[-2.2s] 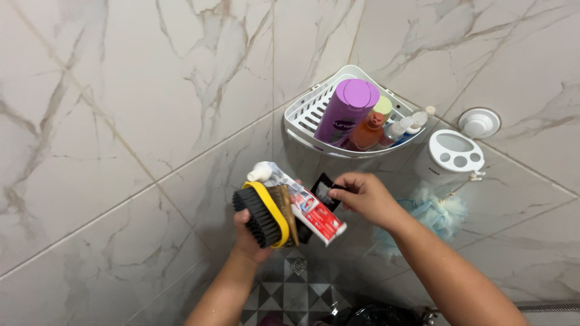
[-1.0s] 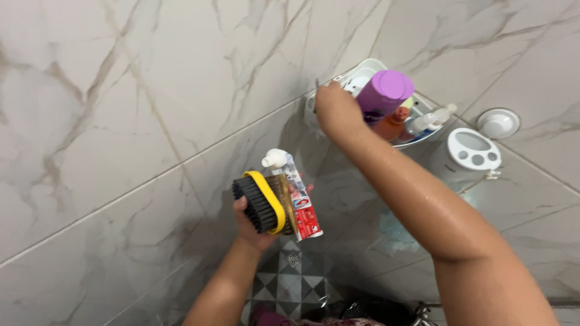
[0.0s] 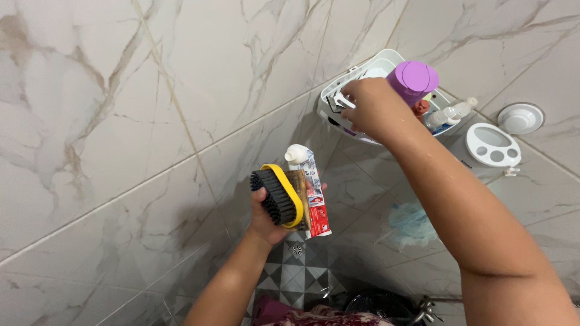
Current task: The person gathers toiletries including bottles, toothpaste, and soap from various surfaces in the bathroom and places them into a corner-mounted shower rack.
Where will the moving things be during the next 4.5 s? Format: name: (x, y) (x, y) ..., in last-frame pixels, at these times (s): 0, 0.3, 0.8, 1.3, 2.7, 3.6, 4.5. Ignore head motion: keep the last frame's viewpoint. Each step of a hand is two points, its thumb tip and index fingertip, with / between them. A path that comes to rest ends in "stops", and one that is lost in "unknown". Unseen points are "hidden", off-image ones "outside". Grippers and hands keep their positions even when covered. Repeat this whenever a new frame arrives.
yellow scrub brush with black bristles: (277, 196) (293, 197) (300, 190) (459, 119) (359, 94) (358, 84) (358, 84)
wooden scrub brush: (299, 197) (310, 182) (307, 191) (305, 199) (325, 183) (328, 180) (354, 75)
red and white toothpaste tube: (311, 192) (317, 194) (311, 209) (316, 201) (342, 193) (327, 176) (326, 198)
left hand: (261, 189)/(304, 177) (284, 195)/(309, 179) (301, 189)/(311, 177) (305, 182)/(319, 185) (333, 179)/(344, 183) (343, 206)/(337, 185) (331, 194)/(338, 188)
right hand: (344, 118)/(343, 98) (317, 166)/(317, 157) (303, 214)/(301, 160) (449, 140)/(491, 81) (373, 85)/(377, 78) (325, 194)/(331, 175) (375, 89)/(354, 68)

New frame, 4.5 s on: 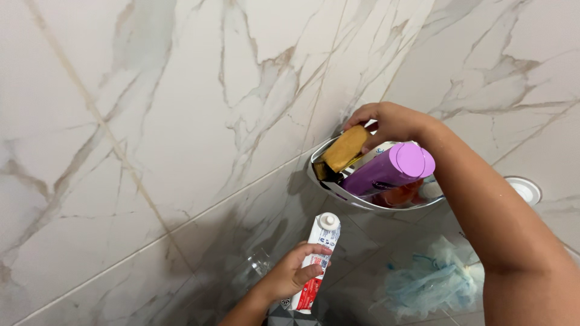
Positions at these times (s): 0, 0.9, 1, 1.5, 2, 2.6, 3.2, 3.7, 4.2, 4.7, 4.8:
wooden scrub brush: (345, 149) (354, 157) (354, 157) (354, 157) (354, 157) (354, 157) hidden hidden hidden hidden hidden
red and white toothpaste tube: (316, 263) (342, 275) (367, 288) (542, 183) (502, 187) (466, 193) hidden hidden hidden hidden hidden
left hand: (321, 266)/(329, 255) (336, 280)/(337, 271) (356, 291)/(356, 283) (458, 250)/(452, 209) (459, 258)/(447, 212) (441, 273)/(436, 249) outside outside outside outside outside
right hand: (367, 153)/(345, 130) (424, 225)/(422, 202) (397, 291)/(396, 245) (579, 188)/outside (531, 178)/(548, 165) (503, 287)/(513, 275) outside outside outside outside outside

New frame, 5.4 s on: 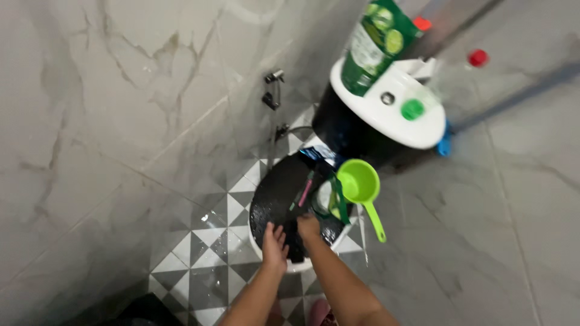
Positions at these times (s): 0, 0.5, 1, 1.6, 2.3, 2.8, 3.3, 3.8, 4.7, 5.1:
pair of pink and green toothbrushes: (304, 190) (304, 197) (236, 218) outside hidden hidden hidden outside hidden hidden
left hand: (268, 225)/(274, 224) (251, 238)/(257, 236) (237, 216)/(244, 214) outside outside outside outside outside outside outside
right hand: (296, 213)/(295, 213) (297, 200)/(301, 204) (247, 236)/(244, 235) outside outside outside outside outside outside outside

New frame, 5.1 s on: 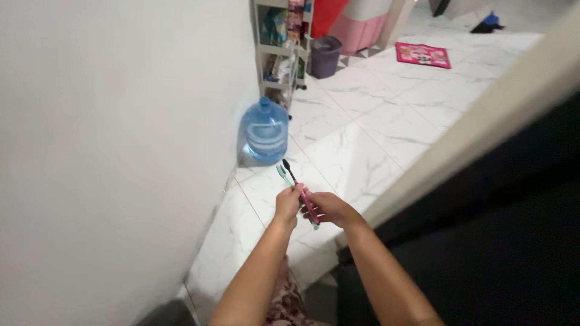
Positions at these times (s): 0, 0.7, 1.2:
pair of pink and green toothbrushes: (301, 194) (329, 109) (344, 64)
left hand: (300, 185)/(306, 189) (333, 102)/(336, 107) (348, 61)/(350, 67)
right hand: (308, 193)/(303, 204) (333, 97)/(330, 100) (351, 52)/(347, 55)

